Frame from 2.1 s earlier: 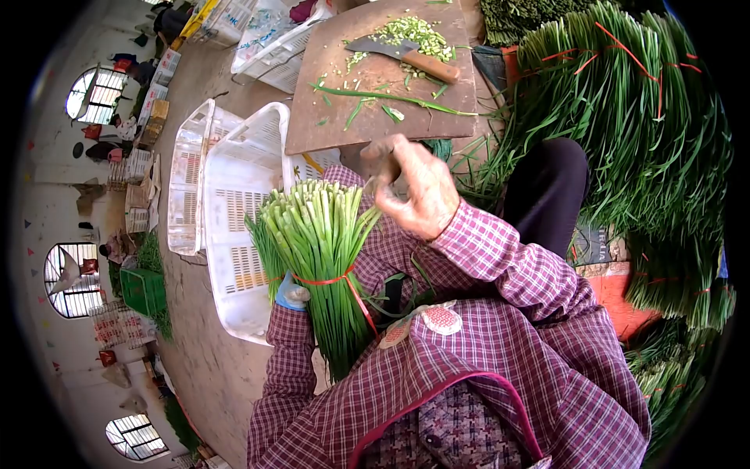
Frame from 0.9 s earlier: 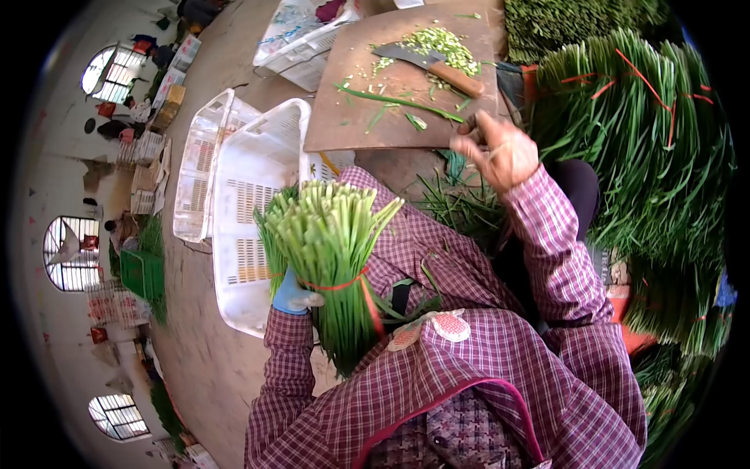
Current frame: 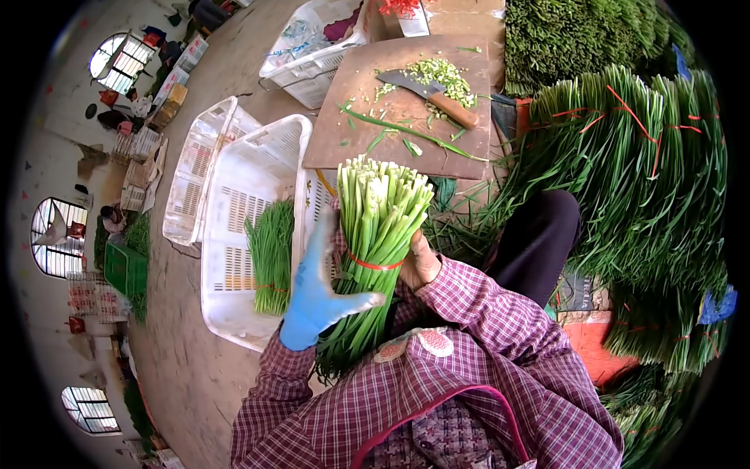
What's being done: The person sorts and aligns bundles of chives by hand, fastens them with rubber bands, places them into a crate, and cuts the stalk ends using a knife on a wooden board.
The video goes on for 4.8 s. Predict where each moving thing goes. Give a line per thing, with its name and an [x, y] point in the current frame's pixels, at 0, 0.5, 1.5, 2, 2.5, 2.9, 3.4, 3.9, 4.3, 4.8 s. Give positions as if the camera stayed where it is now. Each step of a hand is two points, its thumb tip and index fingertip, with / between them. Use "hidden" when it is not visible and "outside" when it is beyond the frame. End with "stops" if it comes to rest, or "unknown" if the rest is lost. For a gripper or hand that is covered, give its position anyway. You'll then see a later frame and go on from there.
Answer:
chive bundle with red tie: [374, 263] [352, 258] [305, 244] [256, 242] [296, 267] [292, 287] [359, 341] stops
left hand: [385, 296]/[327, 210] [371, 275]/[323, 208] [286, 266]/[288, 221] [228, 251]/[214, 212] [279, 267]/[276, 224] [280, 289]/[289, 239] [361, 346]/[376, 309] [365, 344]/[377, 307] [363, 343]/[376, 311] [359, 340]/[368, 310]
right hand: [417, 235]/[373, 208] [427, 194]/[431, 146] [344, 300]/[336, 222] [250, 290]/[256, 218] [273, 194]/[266, 181] [307, 225]/[301, 206] [388, 289]/[389, 278] [396, 286]/[394, 275] [376, 321]/[362, 307] [430, 217]/[435, 204]

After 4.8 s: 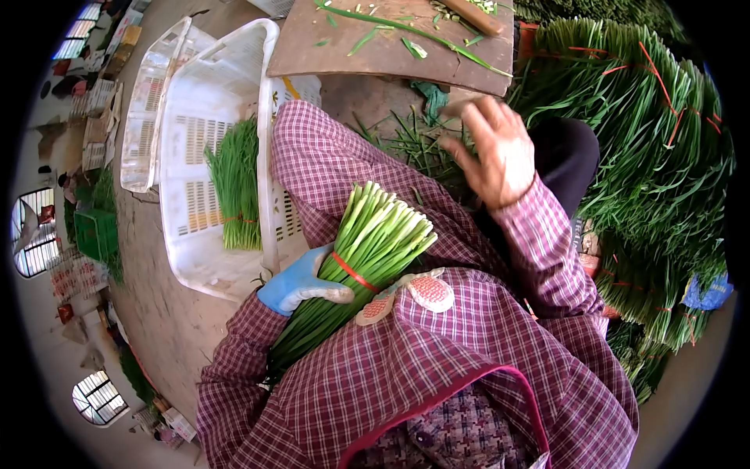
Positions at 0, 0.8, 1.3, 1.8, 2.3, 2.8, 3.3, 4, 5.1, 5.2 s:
chive bundle with red tie: [348, 279] [337, 269] [335, 268] [330, 265] [174, 252] [272, 158] [233, 173] stops
chive bundle with red tie: hidden hidden hidden hidden hidden hidden hidden [716, 267] [663, 292] [662, 292]
left hand: [352, 293]/[358, 249] [357, 289]/[347, 234] [351, 286]/[340, 232] [315, 276]/[319, 235] [157, 243]/[147, 208] [258, 131]/[257, 120] [296, 102]/[291, 98] [289, 55]/[278, 49] outside outside
right hand: [447, 137]/[455, 120] [391, 232]/[398, 214] [452, 136]/[463, 114] [371, 224]/[355, 189] [387, 147]/[380, 140] [390, 146]/[387, 141] [393, 142]/[400, 137] [566, 147]/[573, 124] [662, 310]/[673, 301] [648, 306]/[673, 301]

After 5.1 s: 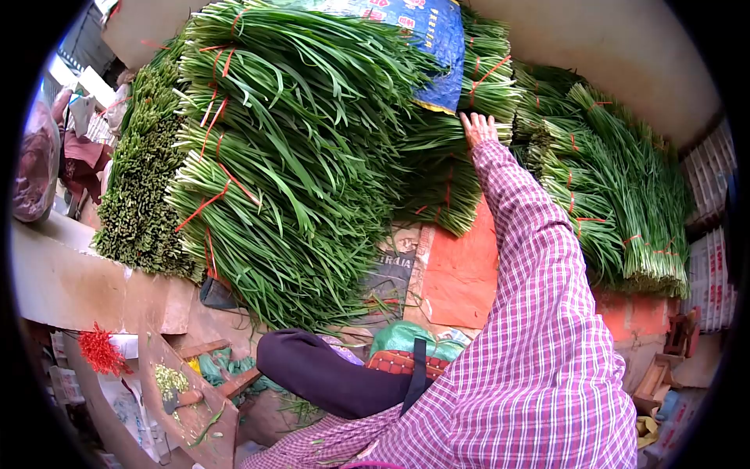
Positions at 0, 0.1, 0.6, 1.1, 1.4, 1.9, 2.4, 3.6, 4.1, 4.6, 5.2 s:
chive bundle with red tie: [450, 134] [450, 135] [449, 283] [288, 447] outside hidden outside outside outside outside outside
left hand: [164, 441]/[157, 438] [164, 442]/[157, 439] [175, 456]/[168, 446] [330, 463]/[329, 405] [198, 464]/[205, 433] outside/[200, 468] outside/[207, 468] outside outside/[174, 468] outside/[214, 463] outside
right hand: [472, 131]/[461, 112] [470, 154]/[461, 112] [469, 305]/[465, 311] [398, 408]/[354, 394] [275, 463]/[262, 455] outside outside [202, 460]/[189, 434] outside/[210, 438] [217, 439]/[224, 439] outside/[181, 446]

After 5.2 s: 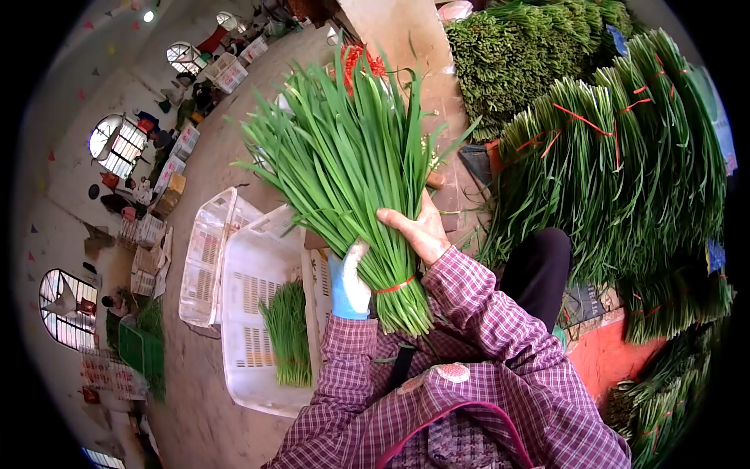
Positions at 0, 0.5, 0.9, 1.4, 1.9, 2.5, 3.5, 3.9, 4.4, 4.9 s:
chive bundle with red tie: [363, 202] [377, 203] [378, 205] [379, 207] [390, 210] [385, 206] [336, 204] [319, 263] [319, 230] [330, 214]
knife with wooden handle: [430, 178] [430, 178] [430, 178] [430, 178] [430, 178] [430, 178] [430, 178] [430, 178] [394, 156] [404, 151]
left hand: [355, 244]/[357, 227] [345, 251]/[350, 232] [341, 260]/[354, 242] [351, 258]/[357, 246] [360, 261]/[355, 240] [361, 263]/[342, 235] [299, 240]/[328, 215] [310, 274]/[264, 216] [337, 205]/[328, 167] [387, 216]/[362, 164]
right hand: [381, 214]/[398, 179] [420, 203]/[429, 180] [477, 135]/[483, 125] [434, 136]/[449, 130] [499, 78]/[498, 69] [438, 69]/[441, 59] [350, 230]/[349, 216] [317, 259]/[327, 236] [401, 183]/[411, 162] [415, 178]/[424, 163]

